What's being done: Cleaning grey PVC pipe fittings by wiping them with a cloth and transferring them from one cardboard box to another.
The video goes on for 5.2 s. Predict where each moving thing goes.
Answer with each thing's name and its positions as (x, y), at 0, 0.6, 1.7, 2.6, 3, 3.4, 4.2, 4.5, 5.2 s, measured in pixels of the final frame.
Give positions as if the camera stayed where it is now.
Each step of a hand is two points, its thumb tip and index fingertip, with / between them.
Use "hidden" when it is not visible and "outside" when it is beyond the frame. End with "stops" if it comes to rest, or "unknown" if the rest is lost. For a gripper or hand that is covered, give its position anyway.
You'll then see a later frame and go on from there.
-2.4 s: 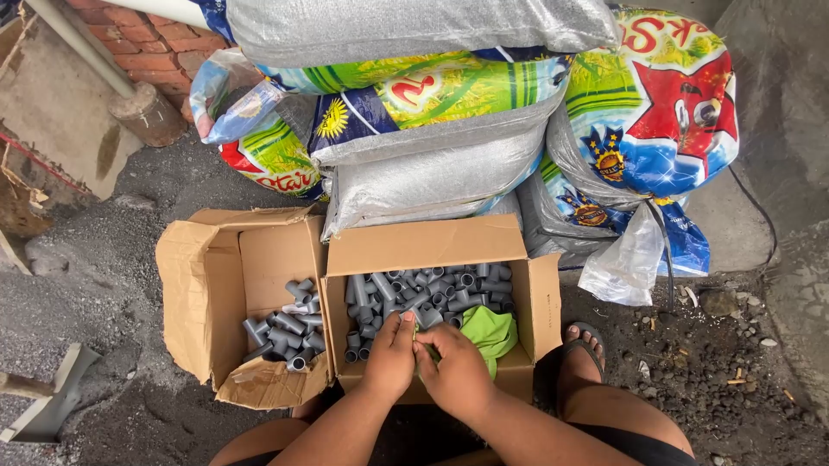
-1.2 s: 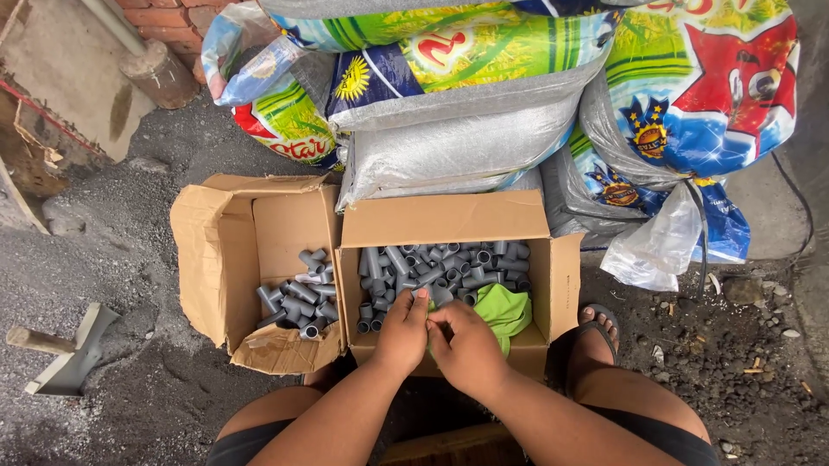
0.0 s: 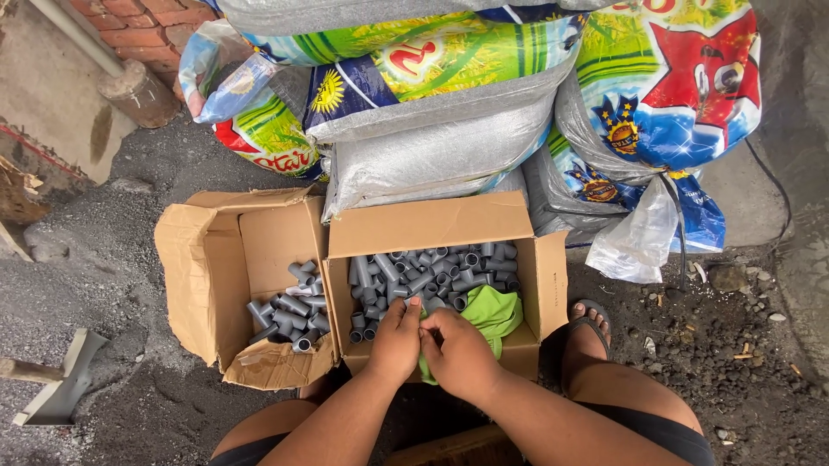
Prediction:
left hand: (414, 298)/(420, 319) (420, 301)/(415, 325) (410, 290)/(415, 314) (420, 294)/(421, 320) (427, 296)/(420, 320) (432, 304)/(424, 303) (424, 291)/(417, 312) (416, 295)/(413, 312) (414, 296)/(425, 307)
right hand: (425, 335)/(423, 337) (440, 313)/(437, 319) (428, 337)/(424, 294) (433, 353)/(427, 288) (436, 352)/(433, 292) (437, 344)/(423, 302) (438, 314)/(428, 291) (432, 314)/(426, 301) (427, 320)/(418, 306)

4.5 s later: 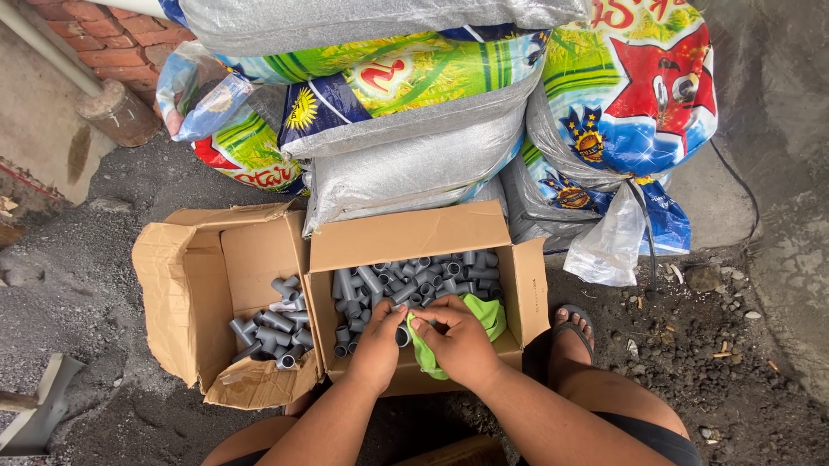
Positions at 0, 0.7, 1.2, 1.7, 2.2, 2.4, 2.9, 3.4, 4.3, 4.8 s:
green cloth: (478, 318) (474, 319) (478, 317) (478, 317) (477, 316) (447, 352) (443, 353) (440, 348) (476, 316) (477, 317)
grey PVC tee fitting: (403, 326) (405, 330) (414, 319) (408, 314) (403, 313) (403, 314) (407, 316) (410, 311) (406, 312) (401, 323)
left hand: (399, 306)/(397, 323) (397, 308)/(408, 318) (416, 313)/(413, 323) (417, 316)/(407, 306) (412, 317)/(408, 300) (413, 315)/(402, 309) (414, 315)/(405, 317) (392, 300)/(400, 298) (386, 300)/(404, 294) (391, 308)/(406, 304)
right hand: (415, 324)/(409, 312) (410, 331)/(401, 317) (432, 322)/(426, 305) (429, 323)/(425, 299) (423, 325)/(418, 310) (429, 319)/(428, 309) (430, 318)/(422, 311) (434, 309)/(430, 295) (404, 331)/(401, 328) (420, 317)/(418, 307)

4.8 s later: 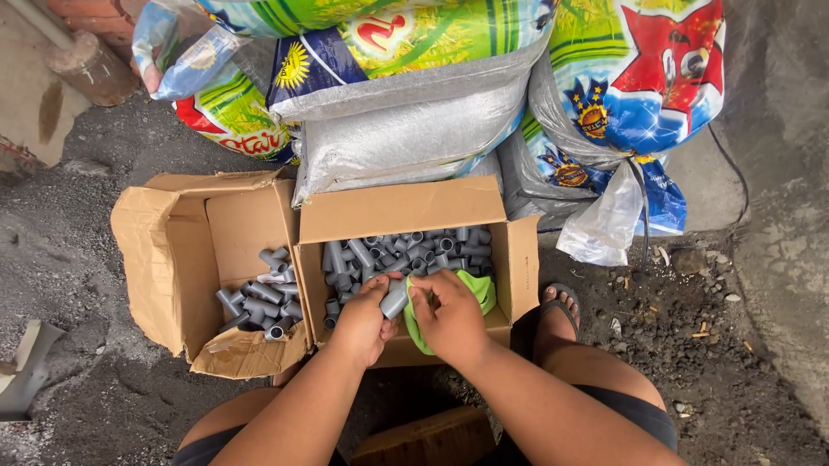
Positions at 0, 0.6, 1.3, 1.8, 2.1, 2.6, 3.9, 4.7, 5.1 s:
green cloth: (471, 294) (470, 293) (449, 333) (470, 295) (474, 295) stops
grey PVC tee fitting: (394, 298) (397, 297) (421, 303) (400, 300) (398, 296) (397, 309) (411, 307) stops
left hand: (384, 283)/(399, 279) (387, 279)/(404, 279) (433, 313)/(426, 281) (390, 286)/(398, 320) (392, 294)/(406, 308) (375, 291)/(389, 318) (400, 292)/(414, 303) (409, 302)/(411, 319) (415, 309)/(412, 316)
right hand: (414, 292)/(412, 283) (404, 309)/(403, 298) (435, 273)/(438, 294) (405, 306)/(402, 303) (406, 306)/(397, 289) (409, 308)/(407, 300) (425, 308)/(416, 300) (424, 300)/(419, 295) (425, 301)/(421, 281)

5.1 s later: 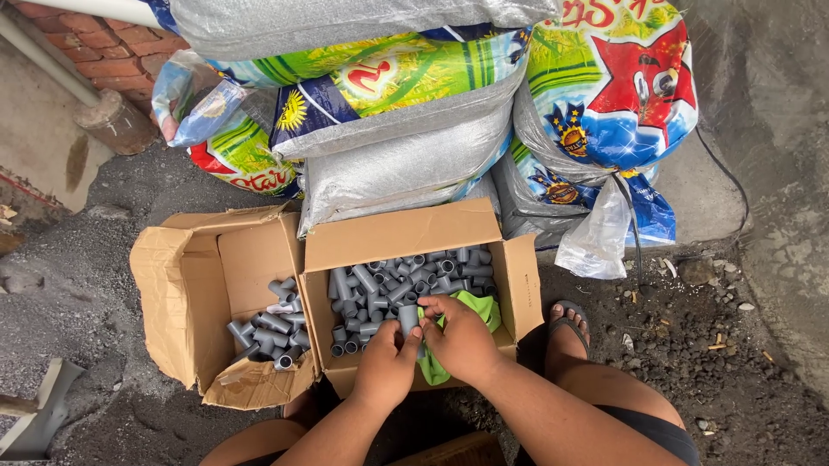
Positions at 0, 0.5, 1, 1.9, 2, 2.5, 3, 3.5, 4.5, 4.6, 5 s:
green cloth: (475, 312) (463, 321) (460, 321) (457, 322) (458, 321) (464, 319) (444, 326) (450, 322) (474, 325) stops
grey PVC tee fitting: (409, 322) (381, 325) (377, 323) (365, 325) (340, 319) hidden hidden hidden hidden hidden hidden
grey PVC tee fitting: hidden hidden hidden hidden hidden hidden hidden hidden (392, 344) (390, 355) (381, 327)
left hand: (416, 329)/(414, 337) (382, 324)/(386, 347) (387, 332)/(382, 341) (355, 323)/(367, 342) (335, 320)/(352, 331) (292, 326)/(275, 342) (393, 330)/(376, 314) (402, 350)/(392, 328) (395, 320)/(392, 315) (395, 332)/(389, 337) (382, 334)/(371, 330)
right hand: (425, 322)/(421, 302) (406, 372)/(389, 314) (396, 372)/(383, 308) (387, 364)/(385, 301) (389, 359)/(386, 301) (408, 326)/(398, 303) (459, 272)/(446, 258) (474, 270)/(462, 258) (424, 305)/(422, 287) (427, 313)/(429, 323) (424, 314)/(418, 306)

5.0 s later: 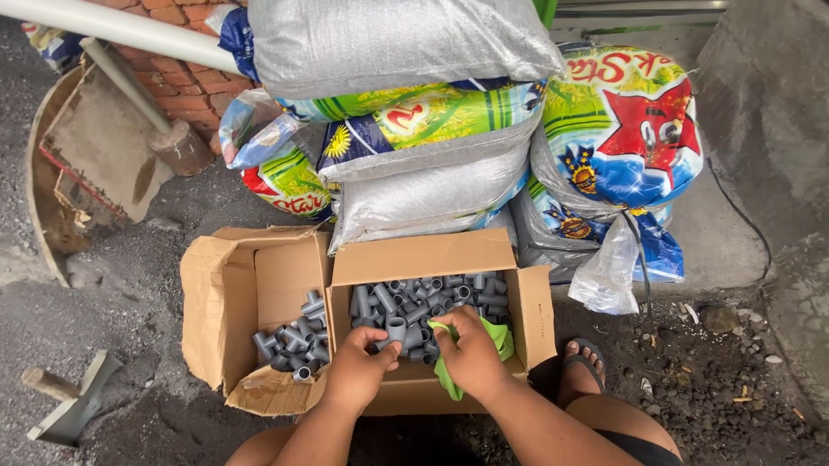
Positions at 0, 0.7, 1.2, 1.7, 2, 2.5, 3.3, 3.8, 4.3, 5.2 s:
green cloth: (488, 343) (488, 335) (483, 334) (480, 334) (479, 332) (478, 333) (435, 367) (440, 367) (483, 335) (449, 363)
grey PVC tee fitting: (398, 337) (422, 319) (409, 319) (403, 319) (406, 316) (410, 320) (415, 324) (421, 326) (420, 324) (422, 319)
left hand: (398, 342)/(388, 339) (424, 311)/(426, 317) (408, 311)/(411, 318) (400, 312)/(401, 325) (399, 309)/(403, 321) (406, 310)/(411, 319) (404, 311)/(412, 322) (413, 314)/(418, 327) (416, 320)/(424, 329) (430, 322)/(429, 302)
right hand: (439, 329)/(433, 322) (435, 328)/(429, 315) (419, 339)/(414, 327) (408, 339)/(402, 328) (409, 340)/(402, 332) (426, 332)/(424, 322) (425, 327)/(421, 316) (428, 317)/(425, 308) (427, 318)/(423, 309) (441, 319)/(446, 326)

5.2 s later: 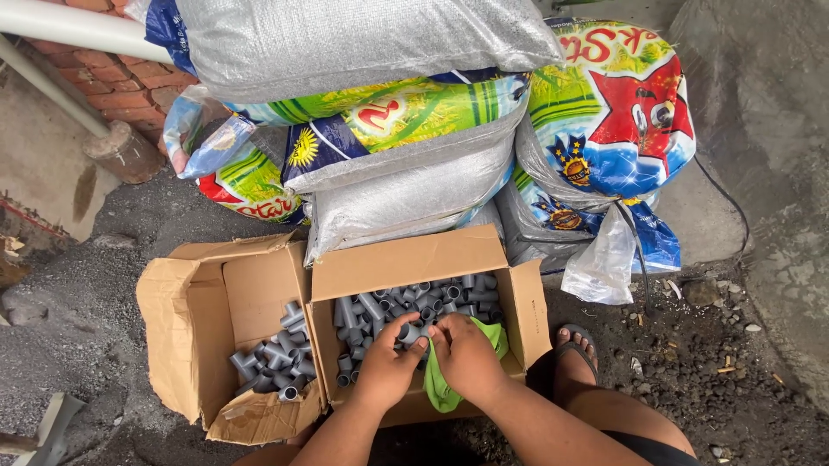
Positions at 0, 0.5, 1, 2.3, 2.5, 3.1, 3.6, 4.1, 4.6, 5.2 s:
green cloth: (446, 378) (448, 382) (482, 344) stops
grey PVC tee fitting: (413, 335) (417, 331) (410, 332) (414, 347) (415, 341) (418, 333) (417, 359) (409, 353) stops
left hand: (423, 339)/(420, 315) (425, 333)/(421, 324) (421, 334)/(406, 335) (430, 340)/(422, 349) (426, 338)/(417, 338) (412, 326)/(415, 329) (408, 327)/(418, 346) (409, 323)/(413, 333) (406, 323)/(412, 341) (408, 325)/(408, 342)
right hand: (433, 331)/(439, 338) (435, 329)/(443, 333) (425, 373)/(426, 327) (429, 369)/(419, 332) (425, 360)/(421, 331) (428, 336)/(433, 324) (425, 346)/(413, 328) (416, 356)/(410, 337) (415, 359)/(408, 350) (424, 346)/(422, 335)

